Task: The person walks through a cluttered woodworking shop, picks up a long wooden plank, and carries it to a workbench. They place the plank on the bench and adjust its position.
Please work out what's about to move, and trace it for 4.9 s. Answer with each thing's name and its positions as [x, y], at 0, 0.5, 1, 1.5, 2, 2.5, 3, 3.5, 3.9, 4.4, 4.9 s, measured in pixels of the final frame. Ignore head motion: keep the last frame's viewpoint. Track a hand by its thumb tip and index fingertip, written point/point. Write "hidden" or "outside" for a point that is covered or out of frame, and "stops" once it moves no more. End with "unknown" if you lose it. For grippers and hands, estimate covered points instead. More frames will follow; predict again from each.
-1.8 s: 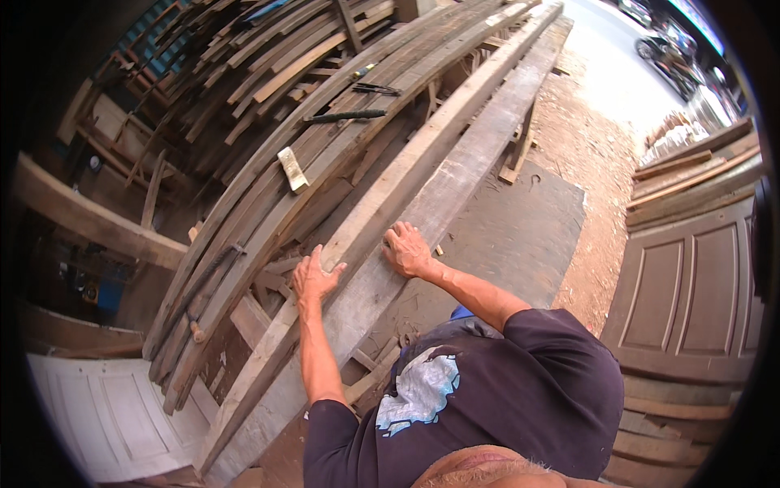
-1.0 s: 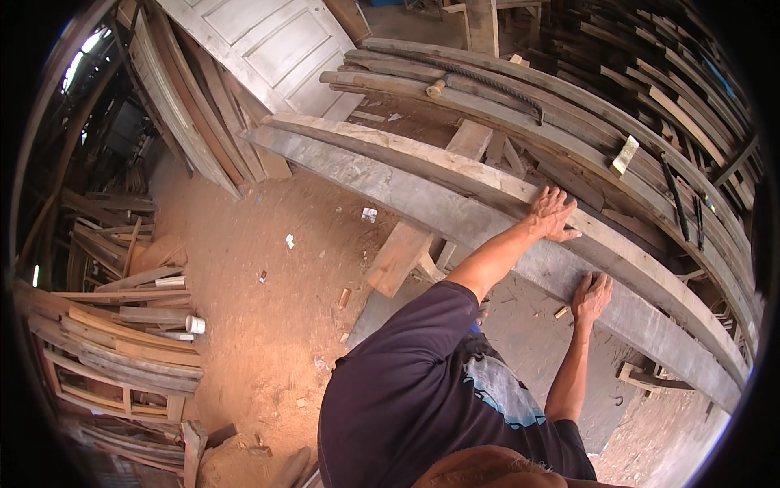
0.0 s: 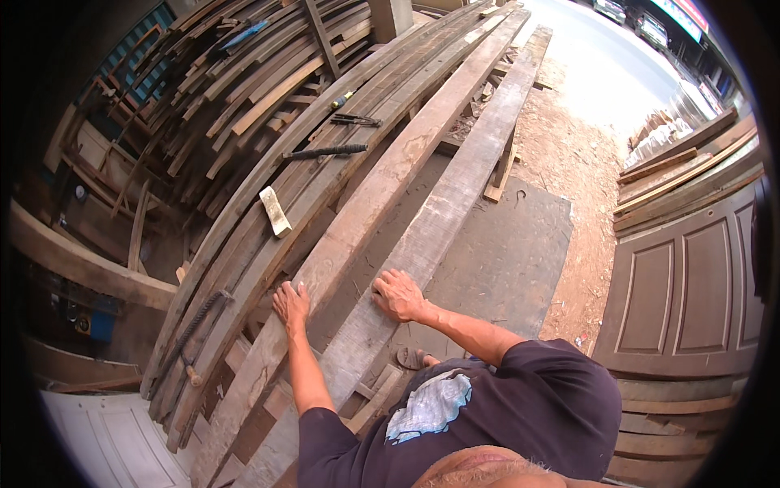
long grey weathered plank: [427, 238] [427, 238] [427, 238] [371, 307] [392, 314] [375, 322] [330, 403] [324, 403] [280, 461] [295, 455] [274, 479]
long brown plank with tapered end: [363, 213] [359, 220] [260, 362] stops
left hand: [301, 286]/[286, 284] [315, 313]/[295, 300] [390, 384]/[394, 378] [339, 367]/[348, 360] [348, 391]/[353, 380] [364, 370]/[374, 362] outside outside outside/[242, 487] outside/[265, 472] outside/[273, 485]
right hand: [376, 297]/[378, 288] [374, 298]/[378, 289] [478, 195]/[479, 196] [451, 177]/[442, 185] [462, 204]/[454, 210] [410, 230]/[413, 209] [298, 409]/[292, 390] [293, 397]/[296, 380] [302, 410]/[299, 398] [310, 457]/[322, 448] [300, 469]/[306, 462]

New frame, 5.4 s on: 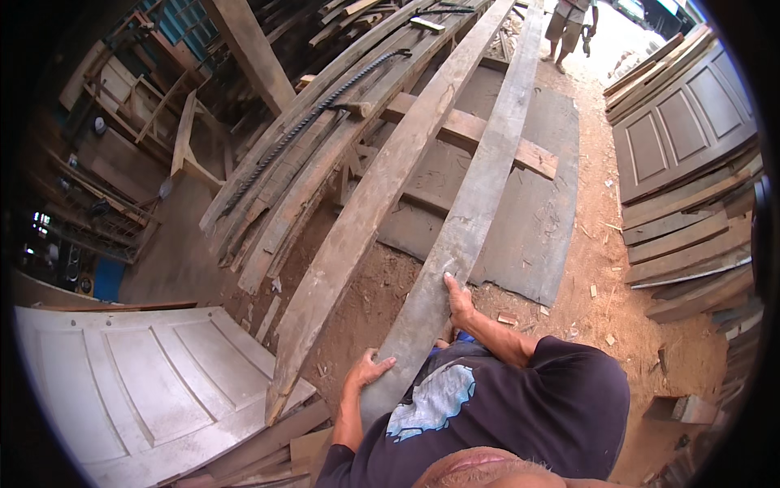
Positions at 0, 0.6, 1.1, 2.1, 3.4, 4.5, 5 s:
long grey weathered plank: [492, 165] [490, 173] [464, 237] [508, 169] [576, 198] [585, 212] [591, 227]
left hand: [390, 361]/[367, 349] [351, 389]/[339, 380] [401, 351]/[394, 345] [396, 373]/[398, 370] [485, 408]/[476, 406] [510, 427]/[510, 423] [495, 443]/[488, 433]
right hand: [446, 276]/[441, 279] [445, 279]/[439, 278] [470, 250]/[451, 253] [477, 250]/[465, 251] [532, 271]/[521, 271] [541, 278]/[529, 280] [536, 300]/[525, 299]

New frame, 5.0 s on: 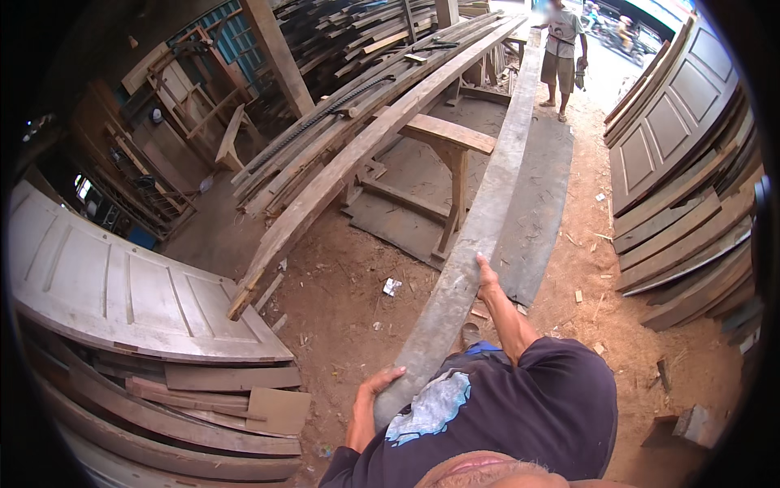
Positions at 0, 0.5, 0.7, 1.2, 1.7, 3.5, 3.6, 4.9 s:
long grey weathered plank: [503, 171] [483, 192] [474, 190] [486, 181] [478, 167] [463, 222] stops
left hand: [404, 369]/[408, 371] [408, 368]/[412, 374] [407, 372]/[409, 374] [418, 374]/[418, 377] [410, 371]/[415, 373] [388, 415]/[391, 413] stops
right hand: [474, 255]/[468, 260] [473, 249]/[462, 254] [465, 251]/[456, 255] [471, 252]/[464, 258] [461, 252]/[455, 257] [450, 296]/[441, 298] stops

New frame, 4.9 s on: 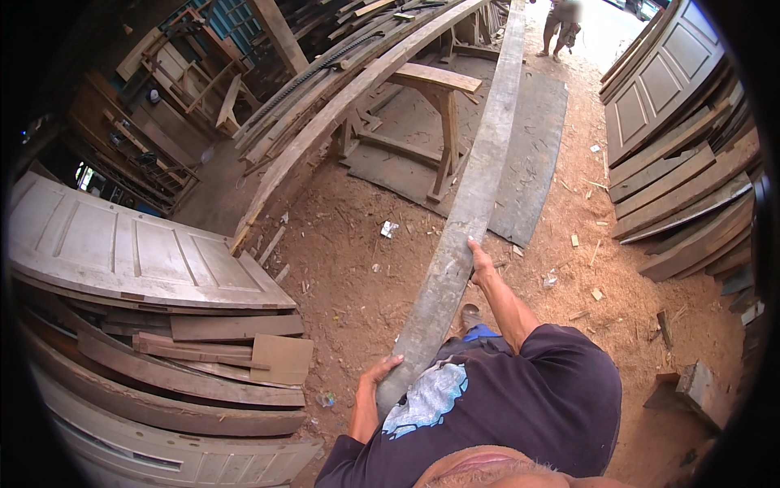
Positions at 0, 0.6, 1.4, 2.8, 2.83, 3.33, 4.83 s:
right hand: [467, 238]/[459, 241] [467, 238]/[458, 243] [476, 237]/[462, 245] [466, 225]/[464, 232] stops

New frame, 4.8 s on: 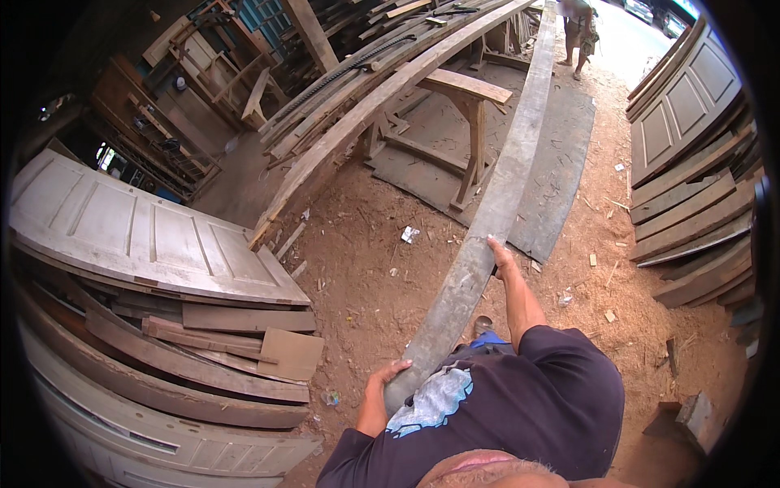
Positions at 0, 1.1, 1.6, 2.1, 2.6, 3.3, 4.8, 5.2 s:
long grey weathered plank: [513, 168] [513, 169] [513, 176] [505, 186] [506, 182] [511, 177] [507, 208] [502, 217]
left hand: [411, 362]/[413, 366] [405, 374]/[407, 375] [411, 368]/[411, 375] [412, 363]/[410, 366] [413, 364]/[412, 369] [408, 383]/[410, 370] [420, 356]/[415, 358] [428, 354]/[424, 359]
right hand: [488, 236]/[483, 241] [487, 236]/[484, 243] [490, 236]/[488, 245] [490, 235]/[484, 242] [487, 237]/[484, 243] [488, 236]/[488, 245] [519, 224]/[507, 236] [507, 217]/[498, 230]

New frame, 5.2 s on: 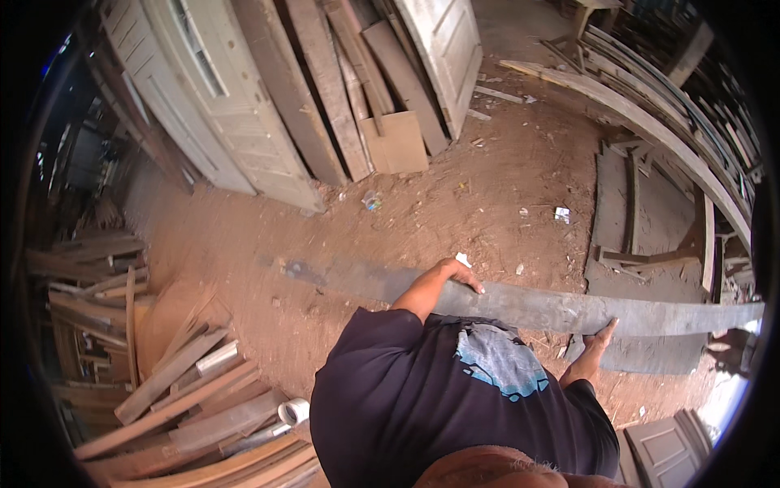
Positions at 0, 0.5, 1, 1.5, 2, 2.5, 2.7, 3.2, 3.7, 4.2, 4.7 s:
long grey weathered plank: [622, 316] [648, 309] [649, 318] [634, 359] [595, 394] [584, 420] [574, 437] [517, 459] [542, 439] [539, 466] outside
left hand: [481, 293]/[468, 287] [470, 283]/[455, 285] [477, 297]/[463, 300] [454, 340]/[443, 343] [404, 373]/[397, 374] [387, 386]/[383, 388] [381, 413]/[380, 407] [394, 425]/[392, 416] [378, 408]/[379, 411] [371, 449]/[371, 447] unknown
right hand: [617, 318]/[602, 311] [542, 314]/[530, 302] [537, 320]/[528, 301] [518, 365]/[509, 351] [505, 401]/[498, 387] [490, 430]/[485, 416] [481, 443]/[474, 426] [494, 453]/[483, 440] [479, 448]/[474, 436] [481, 478]/[476, 464] [444, 487]/[442, 475]

